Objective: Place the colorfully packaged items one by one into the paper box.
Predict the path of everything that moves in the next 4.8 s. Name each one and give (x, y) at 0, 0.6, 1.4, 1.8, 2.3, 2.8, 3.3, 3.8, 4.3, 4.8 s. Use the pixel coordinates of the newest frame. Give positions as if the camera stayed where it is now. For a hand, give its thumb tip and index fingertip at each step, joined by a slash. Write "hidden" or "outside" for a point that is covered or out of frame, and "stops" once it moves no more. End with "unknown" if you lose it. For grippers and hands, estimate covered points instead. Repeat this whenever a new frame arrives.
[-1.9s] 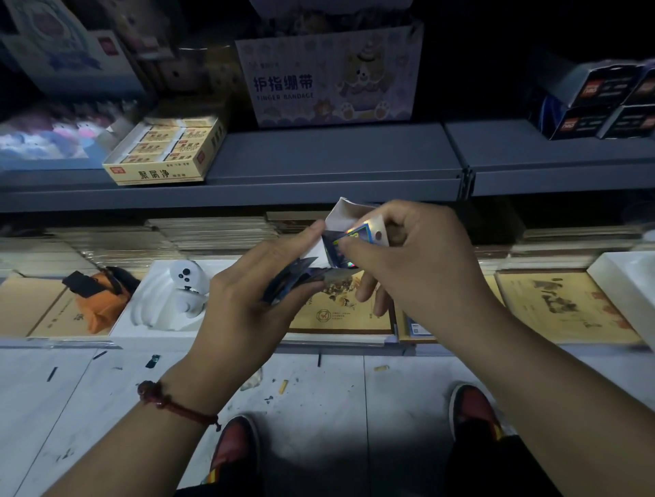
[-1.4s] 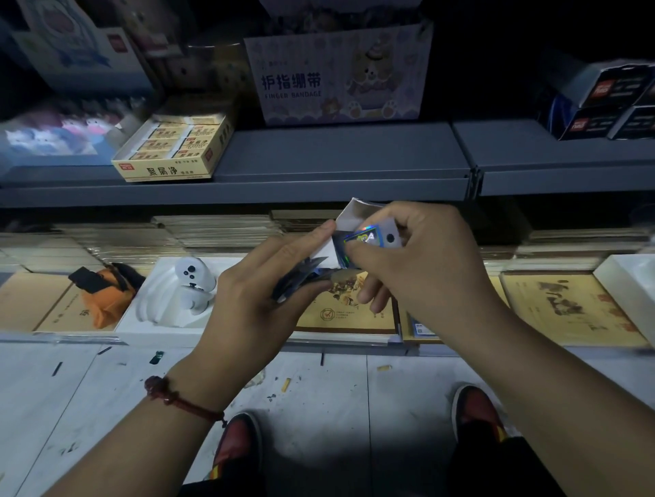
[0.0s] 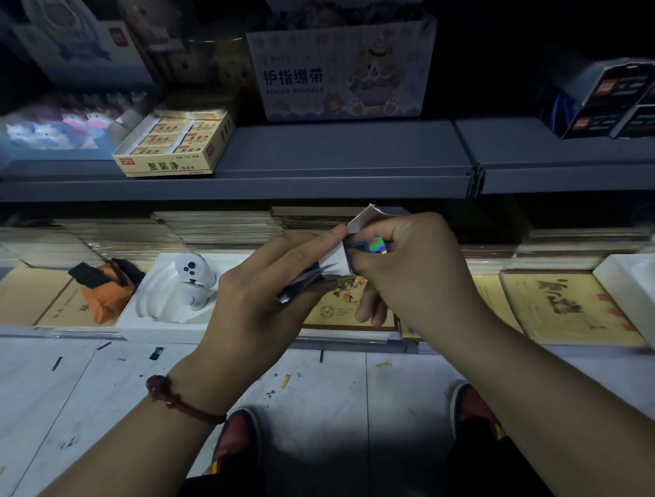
blue holographic paper box: (327, 266) (328, 258) (331, 261) (325, 260) (327, 262) (328, 255) (329, 256) (331, 257) (319, 255) (315, 255)
long holographic pen packet: (370, 246) (359, 249) (356, 246) (346, 252) (346, 249) (347, 245) (347, 245) (347, 248) hidden hidden
long holographic pen packet: (299, 284) (295, 276) (299, 278) (293, 280) (294, 284) (299, 274) (297, 276) (300, 278) (287, 270) (283, 270)
left hand: (331, 282)/(329, 227) (327, 278)/(324, 222) (328, 280)/(334, 224) (324, 279)/(326, 225) (322, 276)/(327, 228) (329, 276)/(329, 218) (331, 279)/(326, 221) (333, 283)/(330, 222) (338, 278)/(320, 247) (326, 274)/(324, 234)
right hand: (341, 250)/(333, 252) (383, 273)/(339, 264) (351, 284)/(333, 274) (354, 295)/(319, 264) (344, 304)/(313, 284) (349, 264)/(331, 250) (360, 246)/(362, 252) (355, 248)/(356, 252) (353, 239)/(346, 251) (343, 258)/(317, 258)

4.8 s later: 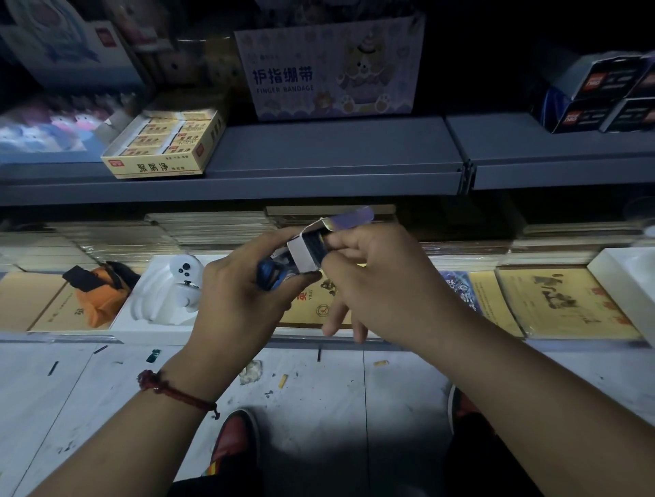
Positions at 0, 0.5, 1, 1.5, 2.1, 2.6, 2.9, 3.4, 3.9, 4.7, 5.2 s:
blue holographic paper box: (305, 254) (316, 262) (325, 266) (331, 270) (315, 261) (311, 297) (317, 305) (317, 292) (313, 293) (296, 271) (300, 269)
long holographic pen packet: (273, 270) (285, 278) (295, 277) (303, 280) (287, 266) (290, 264) (300, 272) (350, 224) (356, 244) (417, 174) (404, 177)
left hand: (317, 273)/(313, 233) (316, 280)/(316, 237) (317, 283)/(319, 238) (319, 286)/(329, 247) (318, 280)/(310, 256) (331, 279)/(316, 268) (341, 286)/(321, 281) (321, 287)/(317, 274) (324, 289)/(295, 203) (301, 275)/(272, 245) (306, 276)/(277, 244)
right hand: (333, 257)/(307, 257) (320, 299)/(294, 273) (321, 300)/(292, 277) (319, 301)/(304, 288) (337, 256)/(331, 259) (322, 255)/(303, 213) (313, 243)/(309, 247) (387, 165)/(391, 167) (371, 219)/(372, 205) (399, 172)/(399, 190) (383, 176)/(384, 193)

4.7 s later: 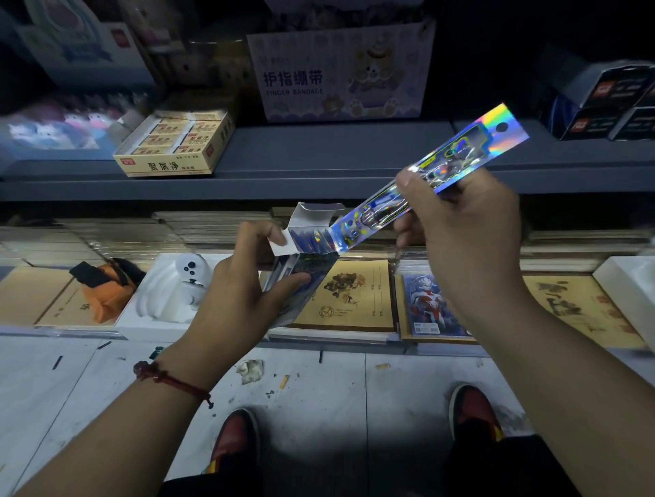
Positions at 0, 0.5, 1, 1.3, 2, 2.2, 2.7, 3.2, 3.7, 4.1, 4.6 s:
blue holographic paper box: (302, 272) (306, 269) (313, 264) (309, 262) (311, 264) (312, 263) (298, 261) (278, 258) (271, 260) stops
long holographic pen packet: (425, 178) (412, 181) (386, 198) (373, 210) (371, 231) (373, 229) (375, 237) (361, 251) hidden hidden hidden
left hand: (307, 276)/(279, 245) (312, 276)/(284, 244) (322, 281)/(298, 251) (315, 278)/(294, 247) (317, 283)/(304, 254) (321, 283)/(310, 251) (307, 273)/(296, 234) (285, 287)/(291, 217) (291, 281)/(291, 220) (294, 282)/(292, 225) (288, 285)/(284, 225)
right hand: (407, 176)/(407, 194) (391, 179)/(392, 196) (362, 205)/(373, 224) (355, 217)/(365, 238) (371, 227)/(376, 239) (360, 237)/(372, 245) (350, 250)/(351, 248) (327, 257)/(355, 233) (318, 283)/(313, 271) (320, 278)/(322, 281) (317, 279)/(308, 271)

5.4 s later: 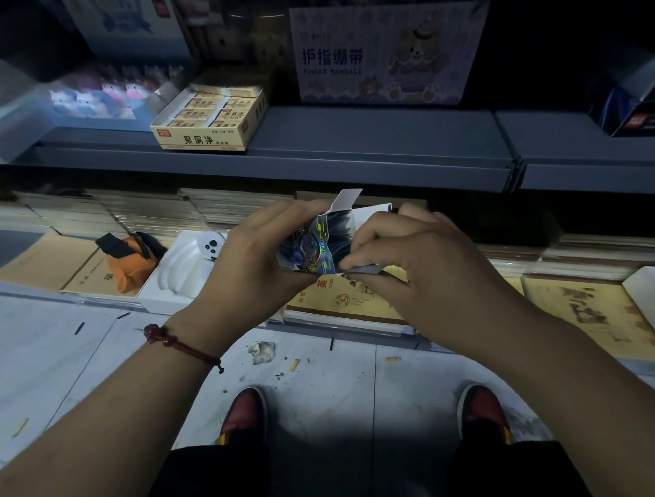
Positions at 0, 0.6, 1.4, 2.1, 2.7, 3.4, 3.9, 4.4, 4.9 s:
blue holographic paper box: (305, 247) (305, 236) (310, 251) (323, 260) (317, 258) (320, 260) (331, 268) (318, 250) (320, 251)
left hand: (317, 268)/(325, 208) (330, 262)/(325, 189) (332, 265)/(338, 206) (333, 275)/(348, 218) (334, 278)/(343, 216) (333, 278)/(346, 216) (344, 286)/(359, 229) (344, 273)/(342, 210) (357, 275)/(338, 218)
right hand: (355, 273)/(344, 277) (364, 242)/(355, 243) (347, 282)/(336, 286) (345, 307)/(344, 300) (344, 307)/(363, 300) (334, 319)/(329, 300) (329, 338)/(366, 322) (356, 271)/(356, 262) (362, 266)/(361, 264)

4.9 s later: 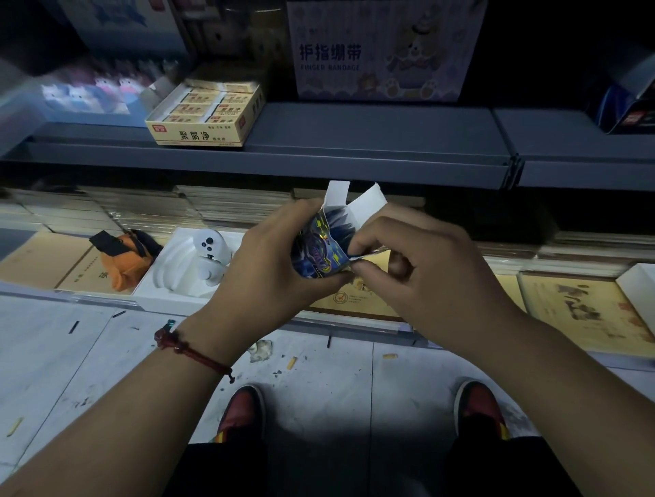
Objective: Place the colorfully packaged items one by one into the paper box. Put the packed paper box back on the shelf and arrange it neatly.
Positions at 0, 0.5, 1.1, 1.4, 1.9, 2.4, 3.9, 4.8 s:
blue holographic paper box: (318, 248) (320, 251) (322, 251) (319, 258) (324, 251) (320, 254) (324, 289) (352, 307)
left hand: (355, 272)/(336, 215) (346, 272)/(332, 218) (347, 271)/(336, 222) (343, 279)/(336, 225) (349, 271)/(347, 217) (348, 275)/(341, 214) (370, 264)/(355, 214) (346, 252)/(347, 216)
right hand: (361, 263)/(360, 261) (347, 276)/(339, 273) (337, 274)/(353, 290) (335, 280)/(359, 296) (332, 278)/(341, 294) (332, 283)/(349, 292) (365, 224)/(387, 172) (367, 221)/(390, 214)

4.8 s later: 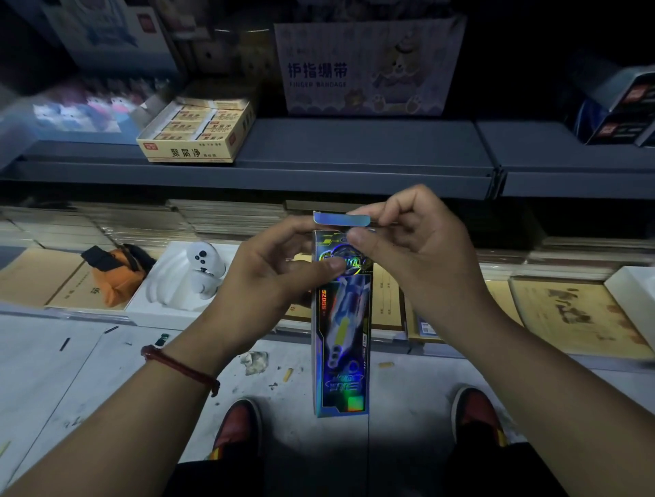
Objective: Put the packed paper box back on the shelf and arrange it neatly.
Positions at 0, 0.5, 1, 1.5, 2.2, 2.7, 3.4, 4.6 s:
blue holographic paper box: (343, 320) (338, 323) (333, 320) (334, 316) (378, 211) (366, 193) (334, 195) (374, 158)
left hand: (336, 265)/(336, 230) (336, 267)/(329, 207) (325, 256)/(326, 207) (325, 254)/(327, 222) (305, 263)/(322, 210) (278, 213)/(284, 172) (249, 200)/(259, 191) (370, 256)/(339, 186)
right hand: (355, 235)/(378, 227) (372, 226)/(365, 226) (358, 252)/(353, 219) (351, 255)/(344, 222) (451, 179)/(453, 171) (447, 180)/(449, 190) (418, 189)/(423, 204) (387, 264)/(401, 179)

